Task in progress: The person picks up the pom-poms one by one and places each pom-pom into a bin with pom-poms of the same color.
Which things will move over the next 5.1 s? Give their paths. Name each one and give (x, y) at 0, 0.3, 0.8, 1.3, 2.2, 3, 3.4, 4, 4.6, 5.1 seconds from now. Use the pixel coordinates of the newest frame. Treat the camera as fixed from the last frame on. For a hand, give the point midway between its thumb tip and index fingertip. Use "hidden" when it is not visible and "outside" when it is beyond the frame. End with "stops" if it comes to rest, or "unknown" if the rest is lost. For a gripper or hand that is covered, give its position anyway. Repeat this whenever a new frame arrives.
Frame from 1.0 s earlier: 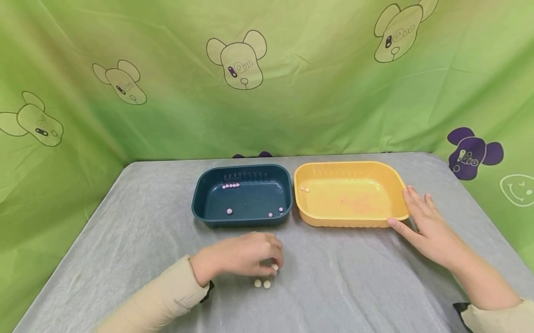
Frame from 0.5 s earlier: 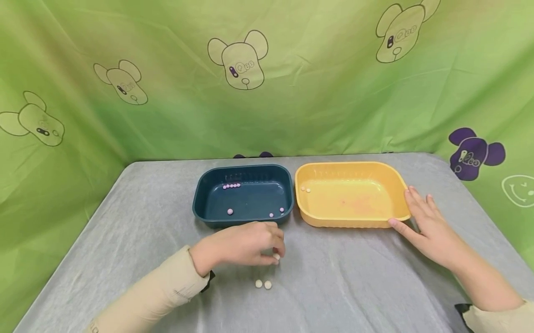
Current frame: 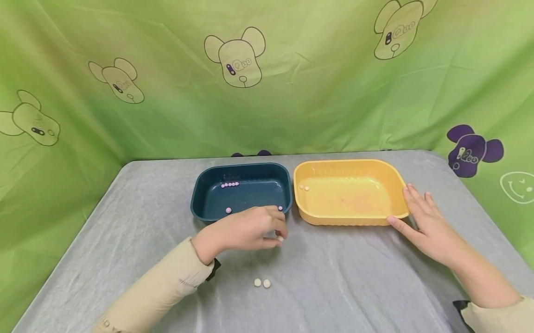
white pom-pom: (280, 239) (286, 235) (298, 225) (305, 211) (310, 197) (308, 185) (311, 195) stops
left hand: (296, 242) (303, 238) (315, 228) (321, 214) (326, 199) (325, 187) (323, 187) (317, 187) (313, 194) (309, 206)

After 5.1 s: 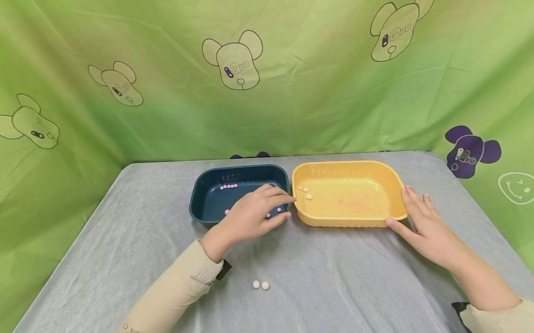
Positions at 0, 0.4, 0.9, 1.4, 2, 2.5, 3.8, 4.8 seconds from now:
left hand: (307, 207) (303, 219) (303, 234) (297, 252) (292, 266) (291, 283) (283, 289) (282, 290)

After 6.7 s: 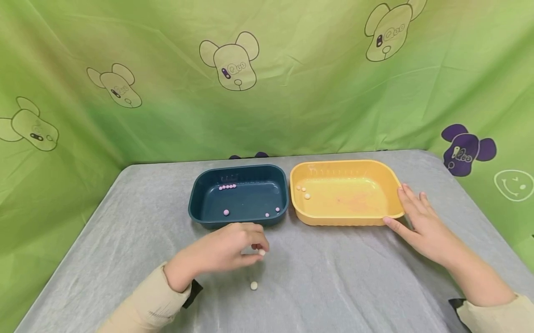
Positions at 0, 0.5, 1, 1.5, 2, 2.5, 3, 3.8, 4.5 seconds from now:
white pom-pom: (262, 253) (274, 247) (285, 239) (294, 226) (306, 217) (308, 205) (308, 197) (306, 189) (307, 200)
left hand: (279, 256) (289, 250) (300, 242) (311, 228) (322, 218) (325, 207) (324, 199) (323, 190) (315, 186)

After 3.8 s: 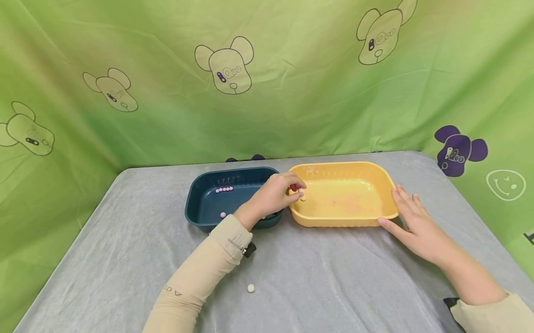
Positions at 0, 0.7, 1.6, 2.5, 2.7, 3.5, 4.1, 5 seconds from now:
white pom-pom: (301, 191) (303, 201) stops
left hand: (318, 192) (311, 187) (296, 202) (274, 237) (268, 244) (270, 279) (269, 292) (268, 291)

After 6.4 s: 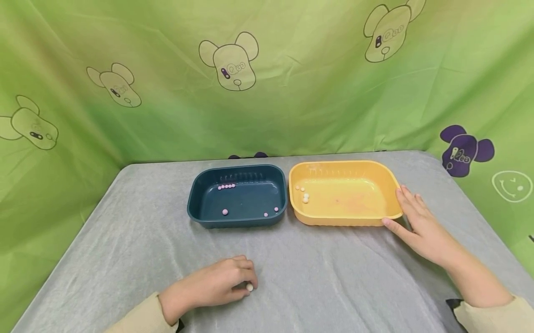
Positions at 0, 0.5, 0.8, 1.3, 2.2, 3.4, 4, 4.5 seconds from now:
white pom-pom: (249, 287) (249, 285) (249, 279) (254, 278) (258, 267) (280, 250) (289, 236) (296, 223)
left hand: (267, 291) (266, 288) (267, 282) (271, 280) (276, 270) (296, 253) (304, 238) (313, 224)

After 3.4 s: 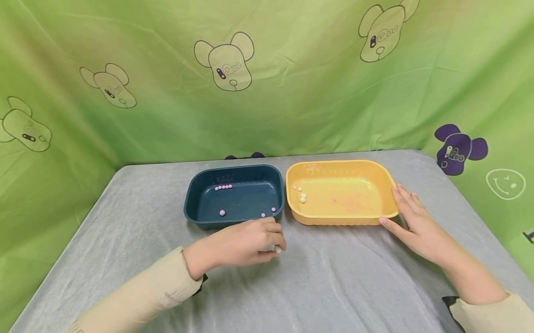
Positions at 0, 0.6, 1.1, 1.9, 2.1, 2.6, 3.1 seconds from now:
white pom-pom: (278, 250) (286, 236) (294, 223) (306, 205) (309, 202) (310, 197) hidden
left hand: (294, 252) (301, 238) (310, 224) (322, 208) (325, 204) (326, 197) unknown

